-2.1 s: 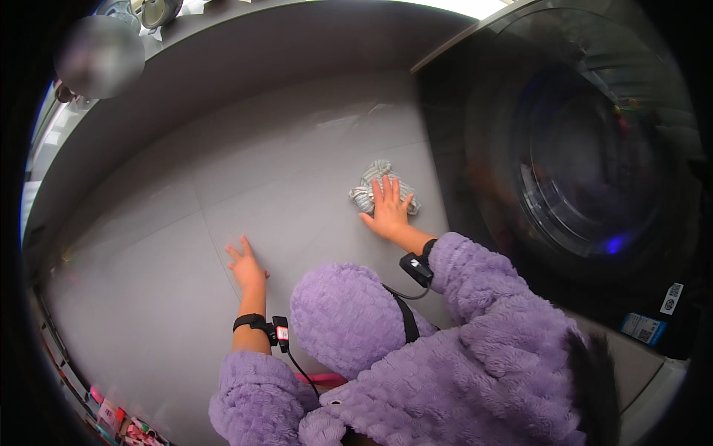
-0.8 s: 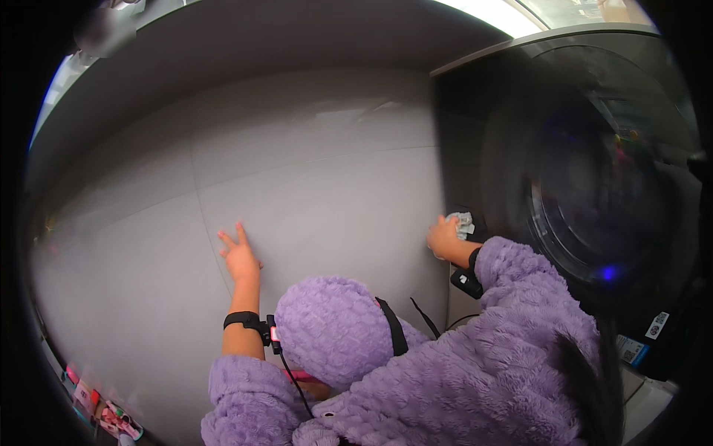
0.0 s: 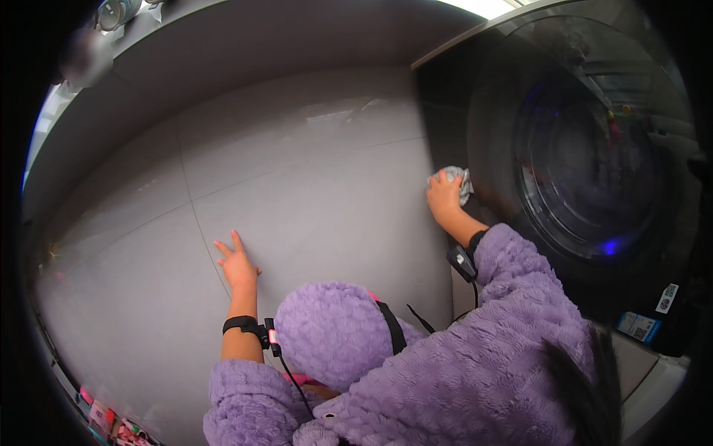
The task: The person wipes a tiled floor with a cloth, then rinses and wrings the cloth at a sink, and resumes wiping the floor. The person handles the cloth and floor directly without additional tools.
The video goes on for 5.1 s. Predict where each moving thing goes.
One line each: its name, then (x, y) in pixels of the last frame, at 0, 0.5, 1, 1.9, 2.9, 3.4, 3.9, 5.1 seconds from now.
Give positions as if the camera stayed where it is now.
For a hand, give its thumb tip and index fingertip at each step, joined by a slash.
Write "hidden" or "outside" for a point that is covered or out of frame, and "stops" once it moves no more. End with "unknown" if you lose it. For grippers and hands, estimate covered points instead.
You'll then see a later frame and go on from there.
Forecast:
gray-and-white striped cloth: (458, 183) (431, 113) (451, 88) (457, 173) (436, 267) (373, 198) (313, 289) hidden
left hand: (253, 274)/(229, 232) (253, 272)/(229, 229) (260, 265)/(240, 222) (254, 273)/(232, 230) (247, 267)/(226, 239) (187, 312)/(173, 291) (191, 343)/(179, 321) outside
right hand: (435, 197)/(434, 191) (407, 124)/(403, 117) (425, 100)/(427, 95) (437, 192)/(436, 186) (429, 280)/(419, 269) (381, 212)/(361, 198) (367, 305)/(330, 289) unknown

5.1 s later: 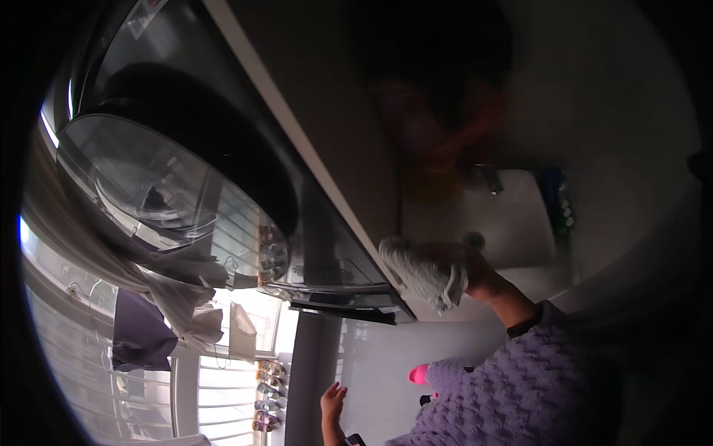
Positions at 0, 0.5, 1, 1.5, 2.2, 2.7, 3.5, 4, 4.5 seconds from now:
gray-and-white striped cloth: (424, 274) (518, 228) (518, 221) (534, 220) (532, 223) (528, 224) (490, 241) (459, 232) (445, 241)
chrome faucet lever: (483, 169) (483, 169) (483, 169) (476, 160) (482, 151) stops
left hand: (346, 389)/(339, 384) (400, 327)/(394, 316) (452, 174)/(458, 193) (454, 163)/(457, 174) (469, 148)/(471, 157) (465, 160)/(472, 176) (469, 237)/(463, 237) (459, 239)/(441, 219) (441, 245)/(425, 224)
right hand: (443, 297)/(424, 258) (529, 217)/(516, 218) (526, 213)/(519, 210) (540, 214)/(536, 207) (536, 219)/(535, 211) (531, 220)/(529, 210) (474, 244)/(482, 223) (466, 210)/(462, 214) (484, 254)/(482, 257)

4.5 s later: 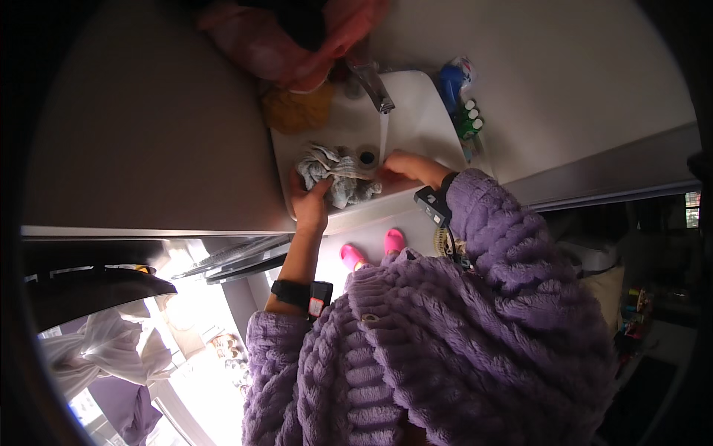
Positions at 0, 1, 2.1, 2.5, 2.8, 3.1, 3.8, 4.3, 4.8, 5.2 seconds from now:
gray-and-white striped cloth: (333, 173) (320, 172) (322, 171) (323, 172) (323, 170) (323, 170) (323, 171) (294, 149) (301, 151) (370, 162)
left hand: (329, 179)/(305, 158) (324, 178)/(297, 160) (324, 178)/(297, 159) (325, 177)/(298, 159) (325, 178)/(298, 158) (325, 178)/(297, 157) (325, 178)/(299, 158) (302, 158)/(257, 143) (307, 156)/(271, 139) (371, 145)/(362, 129)
right hand: (381, 167)/(379, 170) (395, 178)/(398, 172) (399, 176)/(406, 161) (416, 165)/(418, 158) (430, 158)/(432, 155) (432, 165)/(432, 156) (393, 168)/(399, 169) (346, 177)/(345, 169) (347, 151)/(344, 159) (370, 134)/(367, 143)

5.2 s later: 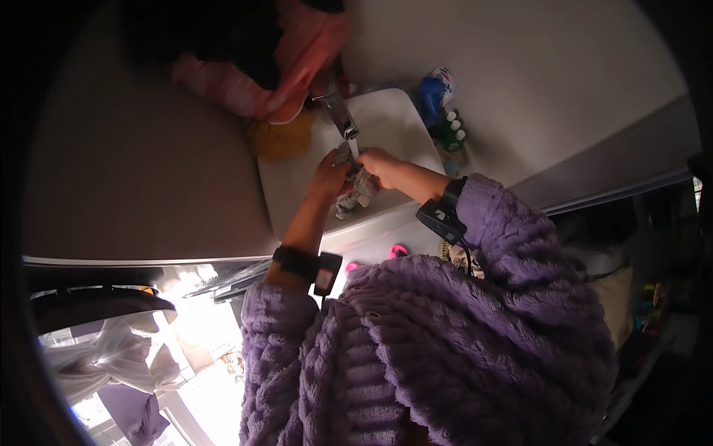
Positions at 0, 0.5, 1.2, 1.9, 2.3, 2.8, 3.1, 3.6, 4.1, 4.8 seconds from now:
gray-and-white striped cloth: (354, 184) (365, 185) (365, 170) (339, 190) (344, 181) (334, 160) (326, 173) (320, 178) (366, 156) (337, 179)
left hand: (352, 167)/(345, 151) (356, 159)/(348, 159) (339, 175)/(334, 171) (292, 174)/(288, 175) (306, 182)/(295, 172) (256, 150)/(252, 144) (255, 165)/(250, 163) (253, 182)/(254, 175) (324, 144)/(324, 140) (314, 161)/(317, 161)
right hand: (352, 157)/(350, 166) (344, 143)/(339, 146) (372, 185)/(369, 169) (385, 169)/(383, 161) (389, 150)/(386, 142) (401, 106)/(398, 98) (387, 138)/(383, 131) (366, 157)/(369, 147) (420, 115)/(416, 106) (337, 137)/(337, 146)

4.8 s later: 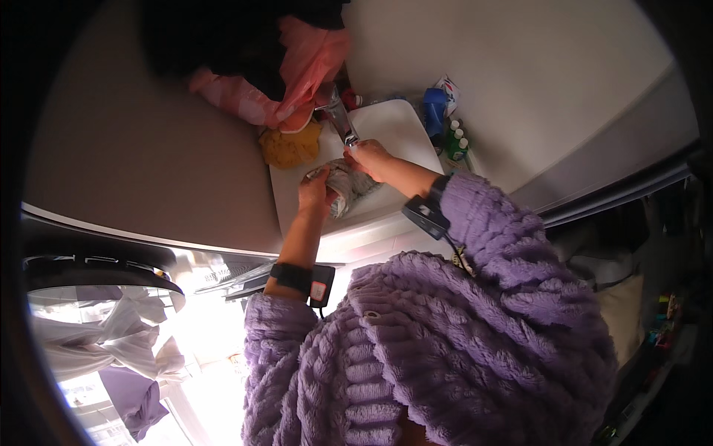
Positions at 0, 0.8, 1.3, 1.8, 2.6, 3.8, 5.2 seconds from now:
gray-and-white striped cloth: (345, 185) (344, 181) (350, 173) (339, 170) (340, 184) (354, 196) (373, 166)
left hand: (324, 167)/(327, 168) (299, 173)/(302, 169) (300, 182)/(289, 177) (274, 166)/(270, 162) (268, 196)/(266, 192) (331, 167)/(334, 166) (355, 159)/(371, 152)
right hand: (345, 145)/(345, 154) (388, 163)/(383, 156) (387, 139)/(381, 134) (391, 127)/(389, 118) (365, 164)/(369, 153) (336, 187)/(324, 159) (387, 138)/(372, 150)

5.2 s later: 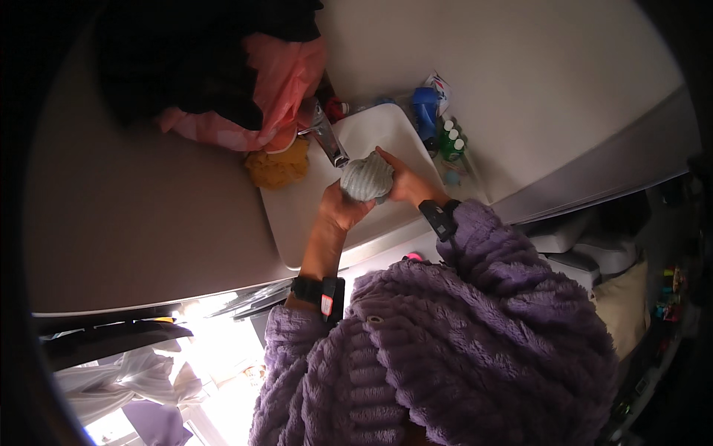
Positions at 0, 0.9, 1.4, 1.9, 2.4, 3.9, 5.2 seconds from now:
gray-and-white striped cloth: (367, 178) (335, 195) (323, 203) (331, 208) (321, 204) (354, 200) (363, 189)
left hand: (347, 173)/(363, 164) (334, 224)/(321, 195) (301, 194)/(321, 195) (330, 204)/(329, 196) (353, 236)/(355, 232) (352, 191)/(336, 166) (353, 172)/(345, 174)
right hand: (378, 146)/(363, 160) (325, 175)/(324, 183) (319, 187)/(325, 181) (329, 209)/(317, 194) (329, 213)/(312, 202) (350, 174)/(336, 169) (355, 166)/(363, 158)

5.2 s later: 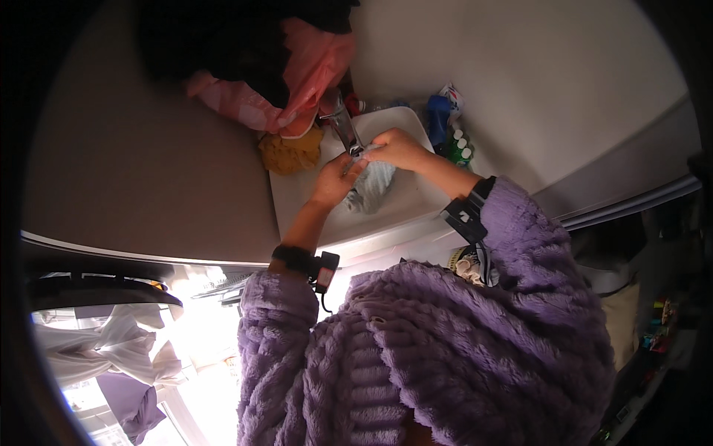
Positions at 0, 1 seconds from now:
left hand: (363, 166)/(355, 168) (285, 179)/(288, 177)
right hand: (366, 160)/(375, 154) (417, 152)/(417, 149)

